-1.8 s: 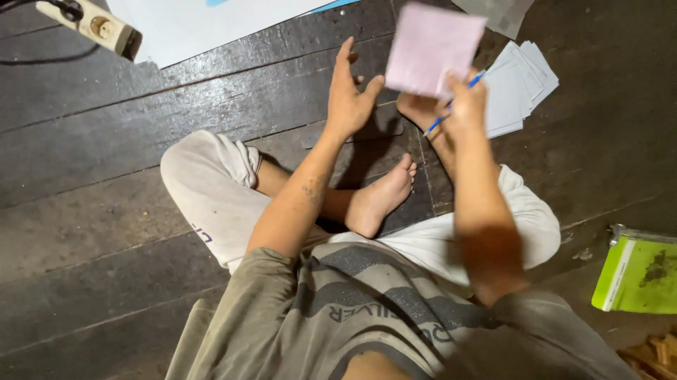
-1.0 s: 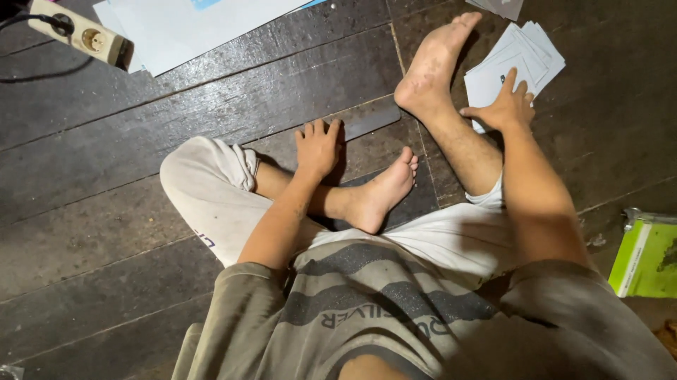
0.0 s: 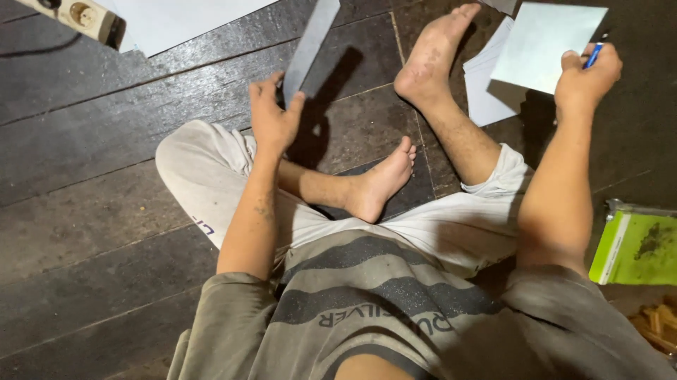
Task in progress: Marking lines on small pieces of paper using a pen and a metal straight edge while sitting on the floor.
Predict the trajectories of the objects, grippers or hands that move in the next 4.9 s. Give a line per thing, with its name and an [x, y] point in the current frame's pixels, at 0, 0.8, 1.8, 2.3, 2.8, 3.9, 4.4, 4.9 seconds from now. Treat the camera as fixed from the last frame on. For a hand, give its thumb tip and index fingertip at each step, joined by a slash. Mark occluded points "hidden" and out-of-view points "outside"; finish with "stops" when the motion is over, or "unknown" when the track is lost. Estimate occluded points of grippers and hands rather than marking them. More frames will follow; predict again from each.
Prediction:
small pale pink square paper: [547, 47] [295, 65] [289, 69] [280, 70] stops
blue pen: [594, 54] [325, 49] [339, 71] [340, 68] [324, 52] [333, 36] [273, 54] [375, 38]
metal straight edge: [309, 49] [189, 34] [292, 44] [291, 37] [287, 36] [279, 32] [281, 36] [277, 32]
left hand: [297, 95]/[281, 73] [208, 61]/[176, 40] [276, 61]/[268, 44] [265, 47]/[267, 38] [261, 45]/[234, 32] [256, 42]/[235, 36] [258, 45]/[235, 42] [264, 55]/[242, 32]
right hand: [571, 55]/[582, 49] [316, 57]/[328, 56] [300, 57]/[326, 60] [301, 56]/[325, 57] [369, 33]/[406, 12] [322, 33]/[329, 36] [264, 54]/[274, 52] [378, 25]/[382, 17]

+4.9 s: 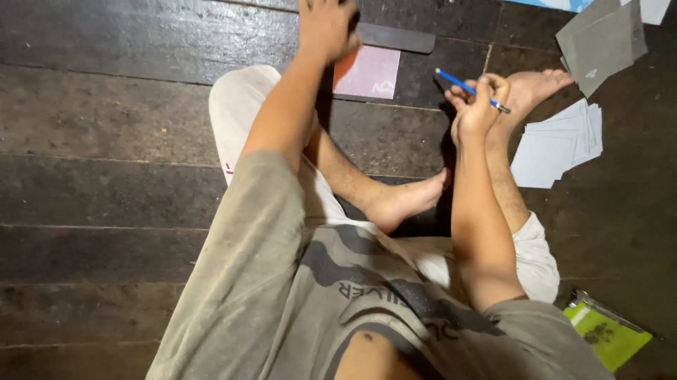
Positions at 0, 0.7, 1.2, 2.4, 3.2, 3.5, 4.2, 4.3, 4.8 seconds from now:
small pale pink square paper: [367, 68] [367, 68] [349, 83] [360, 63] stops
blue pen: [472, 91] [462, 146] [473, 151] [435, 96] [419, 70] [411, 69] [418, 58] [420, 60] [386, 53]
metal straight edge: [385, 37] [417, 117] [456, 121] [412, 69] [387, 61] [379, 57] [375, 40] stops
left hand: [356, 49]/[349, 17] [390, 85]/[391, 59] [353, 100]/[355, 71] [361, 87]/[353, 38] [365, 85]/[341, 46] [366, 87]/[338, 35] [339, 32]/[336, 31] [339, 31]/[332, 20] [341, 32]/[319, 15]
right hand: [482, 81]/[488, 76] [435, 137]/[445, 119] [453, 147]/[470, 138] [421, 106]/[435, 84] [389, 73]/[386, 49] [375, 67]/[382, 50] [380, 51]/[386, 30] [381, 50]/[387, 27] [383, 48]/[385, 50]

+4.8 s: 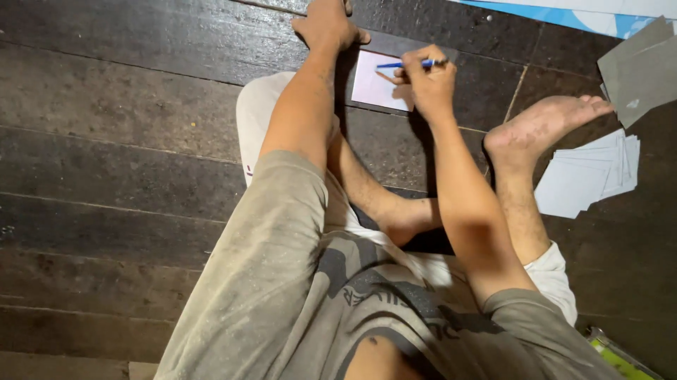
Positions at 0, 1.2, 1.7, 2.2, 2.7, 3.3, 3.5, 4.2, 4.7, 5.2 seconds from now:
blue pen: [410, 64] [394, 59] [487, 100] [476, 171] [481, 163] [485, 160] [486, 163] [480, 162] [479, 158] [476, 158]
metal straight edge: [405, 49] [406, 45] [400, 48] [438, 137] [458, 136] [468, 130] [471, 124] [468, 127] [464, 123] [461, 122]
left hand: [368, 39]/[347, 21] [368, 35]/[350, 19] [372, 50]/[365, 22] [408, 137]/[415, 122] [387, 102]/[393, 68] [410, 112]/[405, 75] [421, 91]/[406, 57] [372, 125]/[401, 98] [397, 126]/[414, 90] [413, 114]/[417, 72]
right hand: [408, 59]/[410, 61] [388, 58]/[395, 60] [491, 90]/[501, 89] [446, 154]/[464, 122] [464, 159]/[482, 144] [464, 155]/[484, 143] [466, 153]/[489, 138] [462, 152]/[481, 138] [458, 151]/[477, 136] [455, 151]/[475, 136]

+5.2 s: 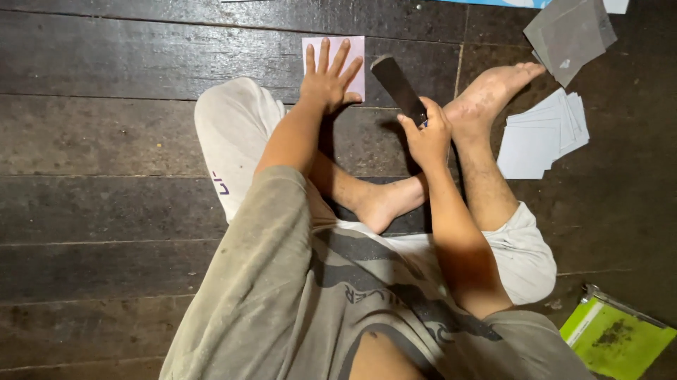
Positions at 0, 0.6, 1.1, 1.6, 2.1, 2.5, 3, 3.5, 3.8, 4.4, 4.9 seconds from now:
small pale pink square paper: [333, 70] [333, 68] [350, 78] [339, 68] [331, 69] stops
blue pen: [423, 123] [423, 125] [421, 116] [422, 115] [413, 91] [392, 68] [388, 63] [379, 69] [349, 57] [376, 58] [332, 55]
metal straight edge: [402, 92] [401, 93] [398, 85] [397, 80] [356, 62] [350, 51] [348, 44] [355, 43] [355, 43] [354, 38] [352, 37]
left hand: [362, 97]/[358, 57] [340, 111]/[351, 57] [365, 104]/[346, 60] [348, 92]/[330, 41] [335, 70]/[284, 33] [332, 70]/[296, 38] [321, 52]/[300, 36] [312, 38]/[291, 29] [311, 36]/[289, 25] [311, 31]/[287, 34] [307, 32]/[282, 28]
right hand: [403, 121]/[417, 103] [403, 122]/[416, 103] [402, 116]/[414, 96] [404, 117]/[415, 96] [384, 84]/[387, 60] [361, 65]/[359, 42] [356, 57]/[354, 33] [384, 49]/[378, 43] [345, 55]/[354, 54] [376, 53]/[384, 56] [331, 52]/[338, 56]

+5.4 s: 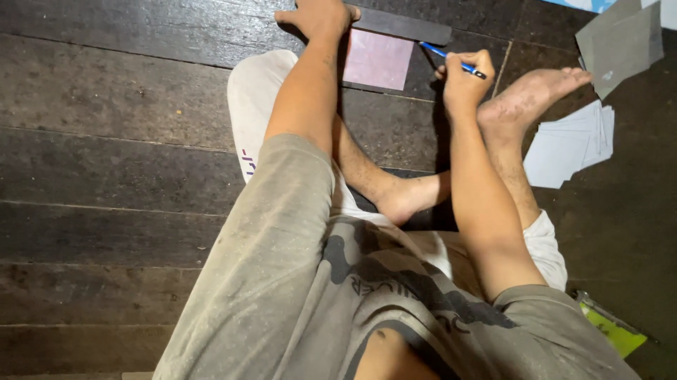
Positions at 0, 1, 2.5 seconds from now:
small pale pink square paper: [379, 56] [379, 56] [377, 74]
blue pen: [453, 60] [487, 160] [473, 162]
metal straight edge: [400, 26] [451, 110] [463, 122]
left hand: [359, 9]/[327, 4] [412, 60]/[410, 34] [353, 77]/[346, 66]
right hand: [453, 56]/[462, 64] [462, 143]/[478, 124] [451, 154]/[473, 141]

